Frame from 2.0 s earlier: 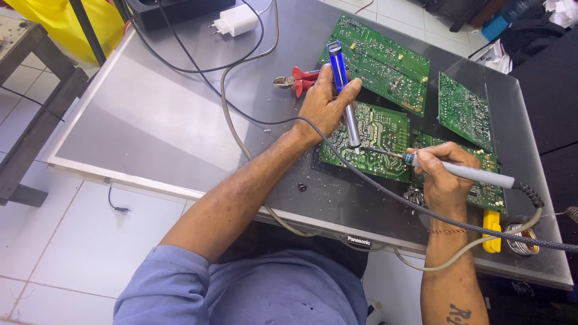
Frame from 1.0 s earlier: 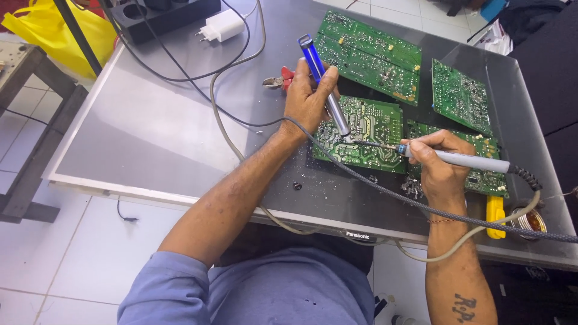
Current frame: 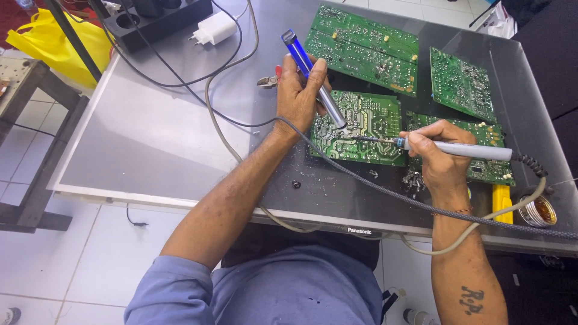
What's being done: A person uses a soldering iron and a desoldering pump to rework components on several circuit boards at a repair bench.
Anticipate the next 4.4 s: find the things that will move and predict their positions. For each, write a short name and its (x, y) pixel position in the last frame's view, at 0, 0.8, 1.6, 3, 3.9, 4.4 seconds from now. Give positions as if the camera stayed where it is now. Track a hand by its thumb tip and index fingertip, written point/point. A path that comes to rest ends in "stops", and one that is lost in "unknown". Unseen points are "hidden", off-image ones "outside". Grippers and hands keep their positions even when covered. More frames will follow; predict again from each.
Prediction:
blue and silver desoldering pump: (314, 79) (321, 85) stops
gray-handled soldering iron: (443, 147) (455, 160) stops
left hand: (321, 62)/(315, 64) (331, 71)/(324, 72) stops
right hand: (410, 134)/(410, 138) (426, 145)/(424, 148) (420, 145)/(420, 150) stops

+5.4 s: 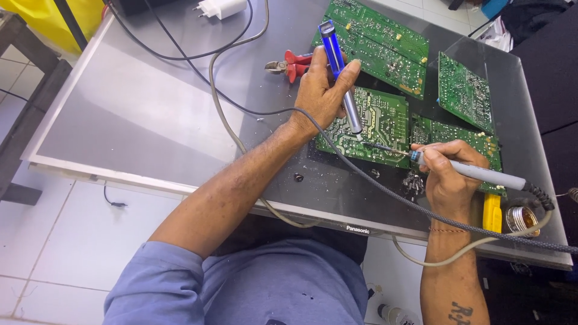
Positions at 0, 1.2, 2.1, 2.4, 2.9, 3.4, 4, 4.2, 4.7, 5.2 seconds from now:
blue and silver desoldering pump: (340, 77) (341, 77) (341, 77) (341, 78) (341, 77) (342, 77) (340, 76) (340, 77) (339, 74) (321, 86)
gray-handled soldering iron: (458, 167) (458, 166) (459, 167) (459, 166) (459, 166) (459, 167) (468, 169) (468, 170) (466, 168) (455, 180)
left hand: (355, 64)/(343, 66) (355, 65)/(344, 67) (355, 66)/(343, 67) (355, 66)/(344, 67) (356, 65)/(343, 67) (355, 65)/(344, 67) (354, 62)/(342, 65) (355, 63)/(342, 65) (350, 57)/(342, 57) (335, 75)/(320, 71)
right hand: (429, 150)/(427, 153) (430, 149)/(430, 153) (430, 150)/(429, 154) (430, 150)/(430, 153) (430, 150)/(428, 154) (431, 149)/(429, 153) (441, 152)/(439, 155) (440, 153)/(437, 156) (437, 152)/(436, 155) (428, 161)/(428, 166)

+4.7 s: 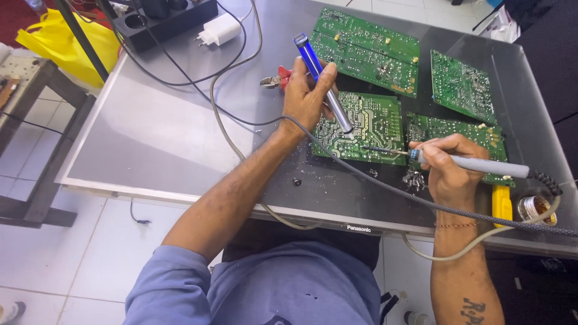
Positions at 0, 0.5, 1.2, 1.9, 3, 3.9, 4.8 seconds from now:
blue and silver desoldering pump: (323, 83) (305, 96) (305, 105) (306, 107) (307, 111) (301, 106) (300, 105)
gray-handled soldering iron: (458, 162) (447, 174) (440, 185) (435, 185) (443, 179) (437, 180) (431, 179)
left hand: (331, 67)/(325, 68) (314, 85)/(304, 82) (315, 95)/(303, 87) (317, 97)/(304, 89) (321, 102)/(306, 95) (316, 101)/(299, 94) (314, 99)/(299, 101)
right hand: (428, 148)/(427, 151) (419, 157)/(420, 162) (413, 165)/(413, 170) (410, 166)/(410, 170) (416, 161)/(417, 161) (409, 164)/(412, 165) (406, 162)/(407, 166)

